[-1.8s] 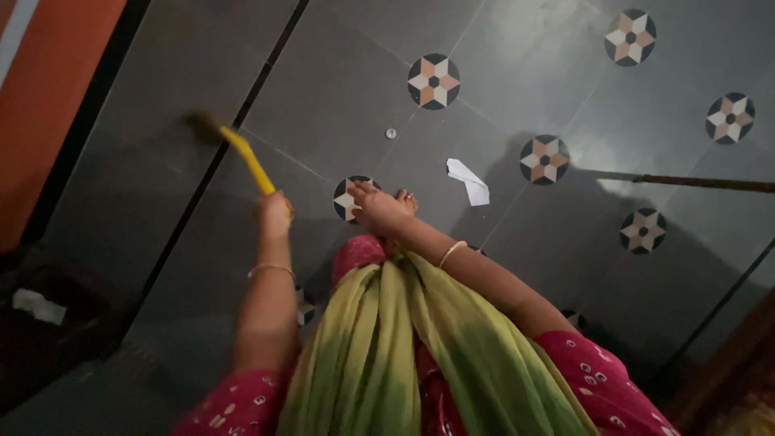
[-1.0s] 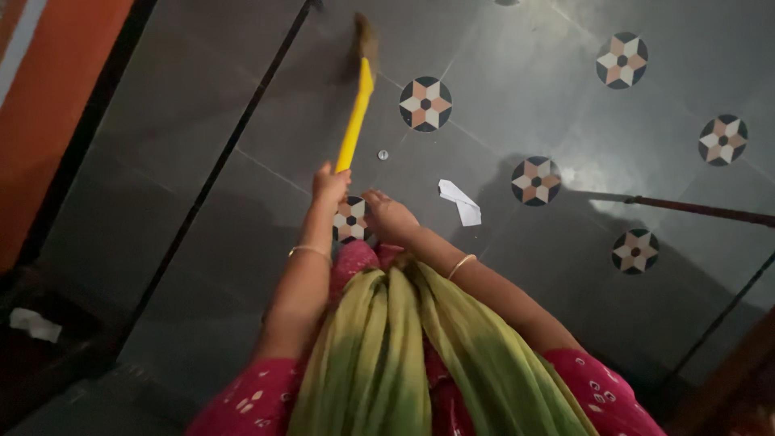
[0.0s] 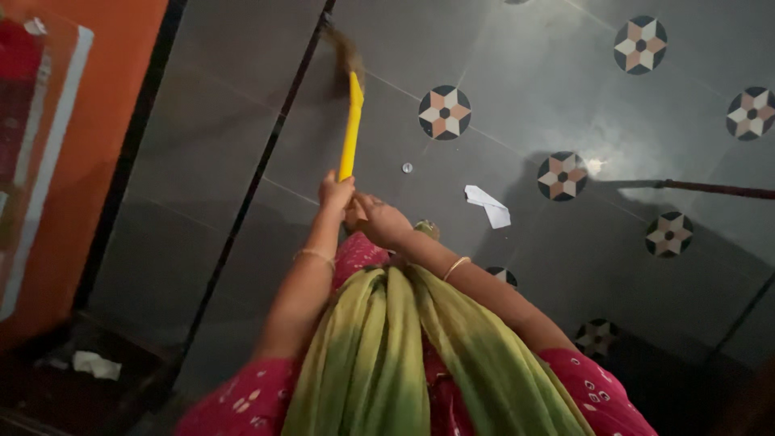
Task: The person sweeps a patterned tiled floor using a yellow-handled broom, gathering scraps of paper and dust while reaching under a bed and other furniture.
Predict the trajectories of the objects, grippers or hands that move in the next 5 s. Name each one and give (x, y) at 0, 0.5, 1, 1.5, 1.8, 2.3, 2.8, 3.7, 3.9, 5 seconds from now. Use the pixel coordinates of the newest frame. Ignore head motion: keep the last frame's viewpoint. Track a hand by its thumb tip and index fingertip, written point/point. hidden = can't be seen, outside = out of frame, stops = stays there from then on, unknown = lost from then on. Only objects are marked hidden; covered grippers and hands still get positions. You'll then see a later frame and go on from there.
yellow-handled broom: (356, 97) (245, 141) (342, 72) (217, 118) (238, 95) (299, 17) (185, 73) outside outside outside
left hand: (352, 180)/(339, 173) (292, 177)/(292, 179) (330, 147)/(327, 144) (269, 155)/(267, 154) (286, 154)/(280, 157) (305, 101)/(304, 103) (231, 92)/(225, 92) (284, 50)/(280, 46) (271, 46)/(266, 42) (324, 69)/(323, 73)
right hand: (359, 222)/(357, 193) (318, 222)/(310, 192) (321, 198)/(323, 174) (286, 205)/(281, 175) (285, 187)/(277, 160) (286, 132)/(279, 105) (260, 127)/(252, 103) (241, 60)/(239, 33) (233, 42)/(243, 33) (284, 67)/(300, 47)

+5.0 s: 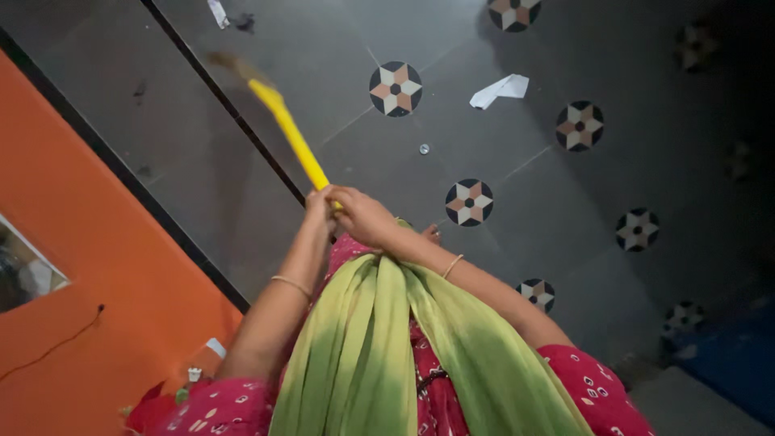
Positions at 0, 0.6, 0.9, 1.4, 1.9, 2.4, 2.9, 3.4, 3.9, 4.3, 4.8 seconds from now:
yellow-handled broom: (276, 107) (377, 160) (390, 127) (371, 197) (422, 132) (478, 235) (404, 175) (422, 121) (498, 218) (466, 152) (528, 143)
small round bottle cap: (424, 149) (424, 149) (424, 149) (424, 149) (424, 149) (424, 149) (424, 149) (422, 81) outside stops
left hand: (331, 181)/(332, 183) (404, 203)/(404, 211) (399, 182)/(399, 189) (401, 211)/(405, 215) (419, 191)/(420, 197) (394, 243)/(411, 241) (331, 182)/(332, 176) (369, 160)/(362, 151) (433, 227)/(432, 219) (401, 191)/(398, 175) (456, 212)/(461, 180)
right hand: (338, 216)/(329, 195) (396, 233)/(388, 218) (417, 243)/(415, 225) (434, 260)/(434, 238) (444, 247)/(455, 222) (424, 235)/(428, 214) (393, 222)/(400, 203) (411, 228)/(417, 209) (440, 233)/(445, 216) (458, 245)/(463, 228) (479, 260)/(486, 243)

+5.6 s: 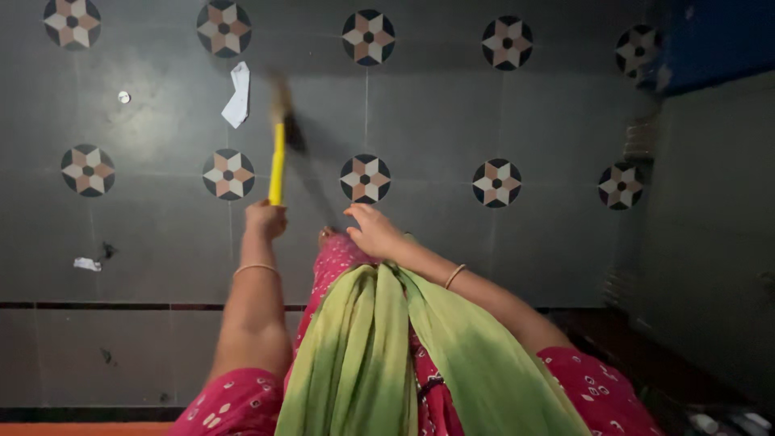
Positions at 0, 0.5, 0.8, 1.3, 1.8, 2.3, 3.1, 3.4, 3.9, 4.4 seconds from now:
yellow-handled broom: (280, 139) (354, 95) (373, 101) (240, 78) (366, 66) (269, 68) (397, 38) (379, 36) outside outside
left hand: (285, 204)/(280, 200) (329, 178)/(325, 167) (332, 152)/(340, 153) (241, 141)/(238, 143) (329, 141)/(331, 131) (260, 142)/(258, 140) (350, 96)/(354, 92) (344, 91)/(348, 92) (288, 62)/(277, 63) (394, 50)/(396, 53)
right hand: (349, 229)/(348, 210) (325, 188)/(324, 173) (315, 165)/(315, 145) (296, 150)/(297, 132) (301, 132)/(292, 114) (281, 140)/(282, 122) (324, 110)/(325, 80) (333, 96)/(333, 74) (334, 74)/(334, 51) (384, 38)/(375, 13)

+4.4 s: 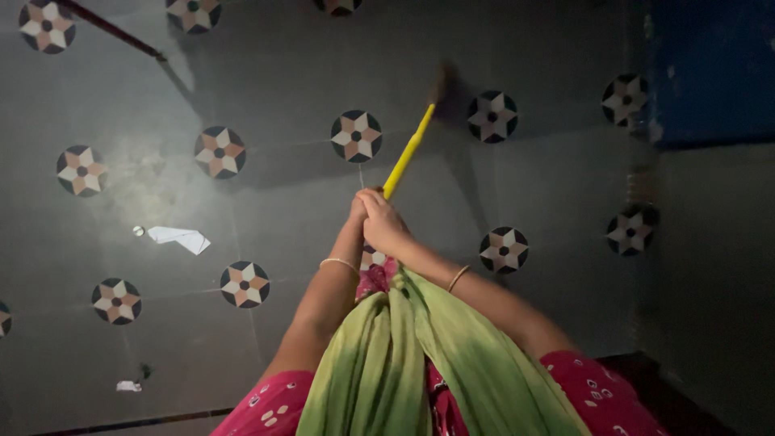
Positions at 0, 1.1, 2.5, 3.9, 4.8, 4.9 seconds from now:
yellow-handled broom: (419, 131) (357, 82) (390, 34) (459, 32) (231, 36) (244, 11)
left hand: (383, 189)/(386, 187) (334, 179)/(327, 163) (344, 115)/(350, 111) (398, 107)/(395, 99) (276, 99)/(268, 96) (292, 82)/(277, 72)
right hand: (372, 216)/(360, 193) (324, 186)/(329, 162) (327, 123)/(324, 99) (385, 93)/(412, 92) (308, 119)/(327, 103) (321, 102)/(343, 92)

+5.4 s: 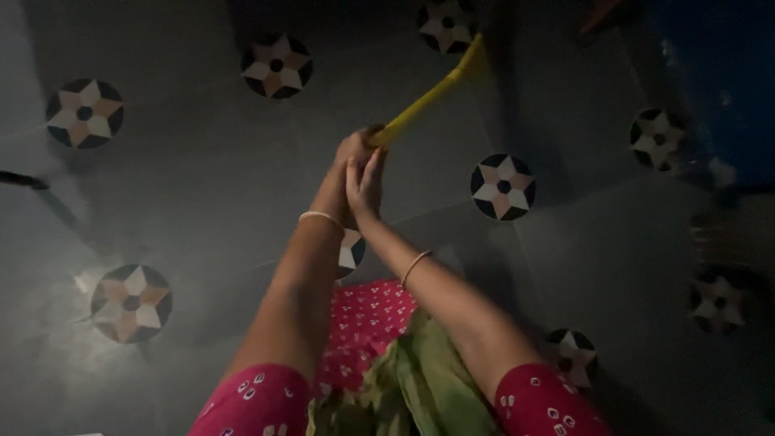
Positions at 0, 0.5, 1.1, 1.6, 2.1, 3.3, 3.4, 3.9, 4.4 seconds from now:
yellow-handled broom: (451, 80) (277, 69) (354, 24) (373, 16) (150, 48) (37, 132) outside (383, 126) (193, 172)
left hand: (384, 146)/(381, 125) (281, 128)/(288, 128) (350, 62)/(343, 58) (364, 42)/(358, 37) (197, 80)/(195, 86) (96, 229)/(73, 226) (101, 210)/(81, 213) (307, 258)/(302, 256) (207, 292)/(189, 285)
right hand: (351, 155)/(383, 139) (282, 173)/(293, 151) (339, 141)/(335, 136) (357, 126)/(356, 103) (266, 179)/(265, 156) (133, 272)/(154, 234) (130, 273)/(159, 233) (207, 295)/(252, 232) (183, 387)/(208, 342)

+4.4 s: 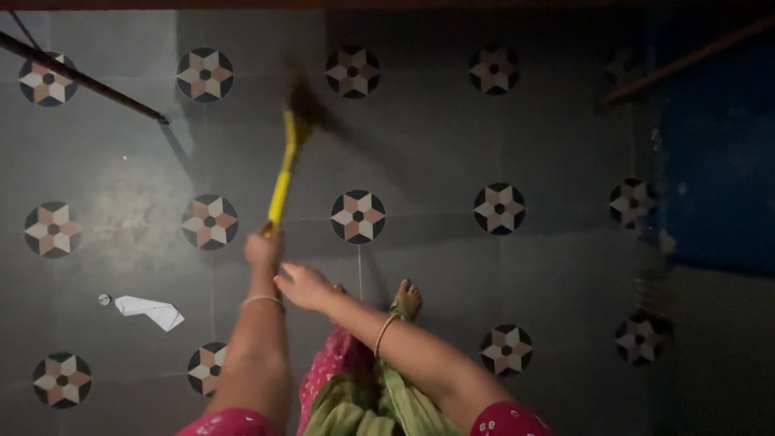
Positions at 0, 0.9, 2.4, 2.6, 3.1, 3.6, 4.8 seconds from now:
yellow-handled broom: (289, 151) (296, 183) (215, 222) (197, 225) (137, 221) (190, 267) (53, 308)
left hand: (281, 231)/(269, 223) (264, 262)/(261, 247) (231, 289)/(239, 282) (223, 295)/(230, 288) (208, 289)/(200, 287) (226, 343)/(219, 337) (131, 342)/(124, 343)
right hand: (276, 279)/(286, 260) (258, 297)/(263, 278) (200, 330)/(207, 320) (206, 324)/(209, 315) (206, 301)/(201, 279) (186, 325)/(190, 311) (103, 335)/(128, 328)

